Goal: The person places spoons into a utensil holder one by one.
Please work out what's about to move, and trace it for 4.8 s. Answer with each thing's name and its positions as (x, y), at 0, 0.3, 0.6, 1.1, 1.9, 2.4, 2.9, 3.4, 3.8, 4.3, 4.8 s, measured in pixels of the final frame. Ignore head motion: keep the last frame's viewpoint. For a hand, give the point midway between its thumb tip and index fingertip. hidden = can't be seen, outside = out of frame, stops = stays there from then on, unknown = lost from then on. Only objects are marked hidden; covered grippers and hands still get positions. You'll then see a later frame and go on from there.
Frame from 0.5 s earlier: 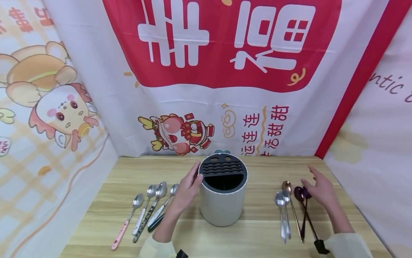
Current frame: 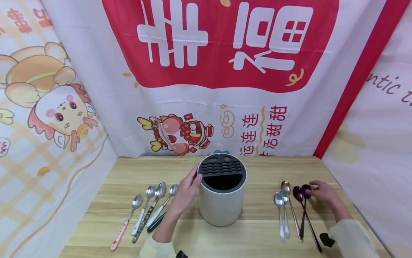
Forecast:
shiny purple long-handled spoon: (305, 209) (305, 209) (308, 208) (312, 205) (306, 199) (298, 191) (288, 184) (277, 175) (271, 167) (268, 159) (263, 151)
right hand: (305, 186) (305, 190) (308, 190) (313, 183) (309, 174) (302, 163) (295, 155) (286, 147) (280, 139) (280, 131) (277, 126)

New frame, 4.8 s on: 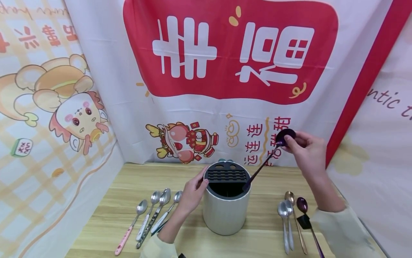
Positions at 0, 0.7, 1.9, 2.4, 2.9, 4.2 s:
shiny purple long-handled spoon: (268, 158) (258, 161) (248, 169) (246, 172) (248, 175) (249, 175)
right hand: (282, 135) (266, 141) (248, 162) (246, 167) (245, 170) (289, 176)

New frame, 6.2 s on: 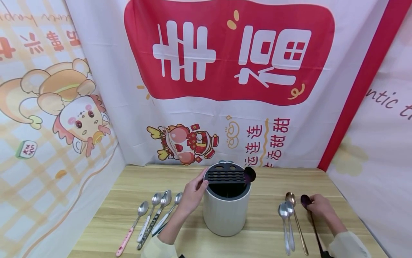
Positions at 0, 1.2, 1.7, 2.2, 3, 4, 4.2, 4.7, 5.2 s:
dark maroon long-handled spoon: (313, 224) (315, 220) (313, 218) (309, 212) (301, 204) hidden hidden (281, 176) (278, 169)
right hand: (304, 206) (309, 195) (307, 190) (307, 183) (302, 172) (298, 162) (297, 159) (295, 154) (292, 148)

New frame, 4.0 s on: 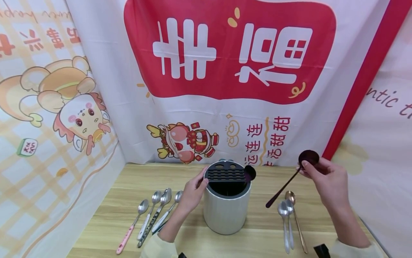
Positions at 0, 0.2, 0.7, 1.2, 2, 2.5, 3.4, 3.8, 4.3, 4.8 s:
dark maroon long-handled spoon: (291, 179) (290, 176) (287, 169) (283, 164) (267, 162) (258, 164) (247, 171) (246, 174) stops
right hand: (298, 160) (297, 158) (295, 153) (292, 146) (271, 147) (256, 156) (241, 168) (239, 172) (241, 171) (247, 170)

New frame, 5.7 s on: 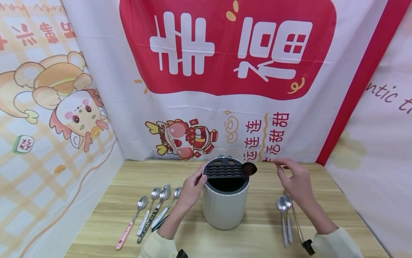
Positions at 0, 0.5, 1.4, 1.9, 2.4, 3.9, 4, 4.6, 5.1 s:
gold long-handled spoon: (296, 218) (296, 218) (296, 218) (295, 216) (297, 215) (300, 210) (300, 209) (295, 201) (288, 196)
right hand: (272, 164) (281, 169) (285, 185) (287, 192) (290, 190) (296, 184) (295, 182) (294, 175) (292, 169)

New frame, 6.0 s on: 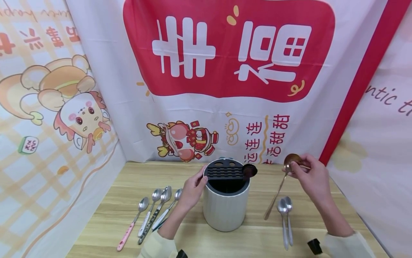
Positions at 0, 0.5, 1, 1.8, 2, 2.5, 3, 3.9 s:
gold long-handled spoon: (281, 186) (276, 182) (271, 176) (263, 162) (261, 160) (253, 164) (248, 167) (245, 174)
right hand: (288, 162) (285, 158) (283, 152) (278, 140) (274, 140) (258, 150) (248, 158) (244, 169)

